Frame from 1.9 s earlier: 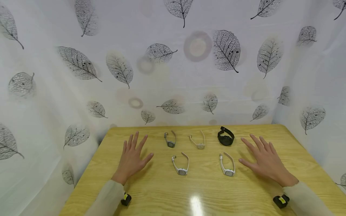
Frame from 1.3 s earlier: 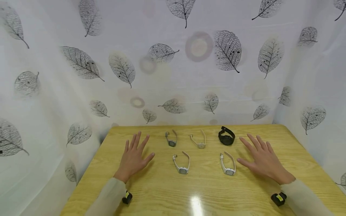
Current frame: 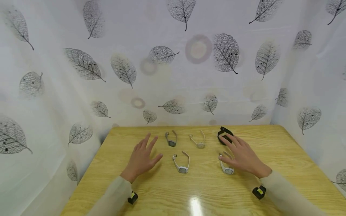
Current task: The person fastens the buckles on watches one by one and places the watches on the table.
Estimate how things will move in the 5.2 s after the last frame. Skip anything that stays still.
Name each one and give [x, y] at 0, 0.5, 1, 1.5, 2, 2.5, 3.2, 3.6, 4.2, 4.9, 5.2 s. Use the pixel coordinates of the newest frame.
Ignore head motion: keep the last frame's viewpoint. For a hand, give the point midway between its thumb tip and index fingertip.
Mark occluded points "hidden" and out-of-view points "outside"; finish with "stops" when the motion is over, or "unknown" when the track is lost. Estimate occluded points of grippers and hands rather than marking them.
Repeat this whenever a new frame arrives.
white digital watch: [183, 169] [183, 169] [183, 169] [183, 169] [183, 169] [183, 169] [182, 168] [182, 168] [183, 165] [184, 159] [184, 159]
left hand: [159, 146] [166, 149] [170, 151] [174, 152] [174, 154] [175, 155] [177, 160] [176, 160] [175, 157] [177, 149] [178, 148]
right hand: [220, 147] [209, 147] [197, 149] [191, 152] [186, 153] [184, 156] [185, 158] [185, 157] [186, 151] [187, 145] [188, 144]

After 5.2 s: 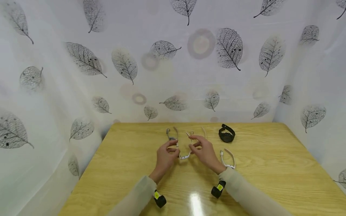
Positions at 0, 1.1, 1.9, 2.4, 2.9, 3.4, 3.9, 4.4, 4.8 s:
left hand: [179, 146] [178, 143] [176, 146] [176, 139] [181, 139] stops

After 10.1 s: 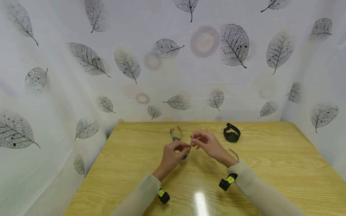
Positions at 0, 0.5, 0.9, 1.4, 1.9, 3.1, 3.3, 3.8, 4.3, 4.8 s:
right hand: [191, 139] [190, 141] [191, 141] [191, 141] [190, 145] [191, 145] [190, 147] stops

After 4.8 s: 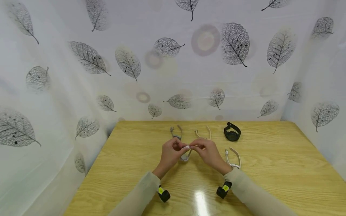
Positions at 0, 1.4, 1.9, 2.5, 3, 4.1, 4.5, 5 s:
left hand: [186, 148] [181, 140] [182, 142] [184, 148] [183, 149] [179, 153] stops
right hand: [189, 147] [189, 148] [189, 147] [189, 149] [187, 149] [182, 152] stops

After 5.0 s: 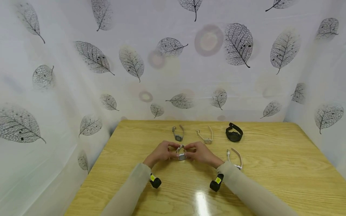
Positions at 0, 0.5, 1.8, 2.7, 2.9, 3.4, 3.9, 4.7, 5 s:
left hand: [180, 152] [180, 151] [192, 141] [216, 147] [218, 148] [223, 150] [230, 155] [232, 158] [232, 159]
right hand: [183, 152] [184, 150] [208, 142] [235, 147] [238, 148] [241, 151] [241, 154] [238, 157] [238, 159]

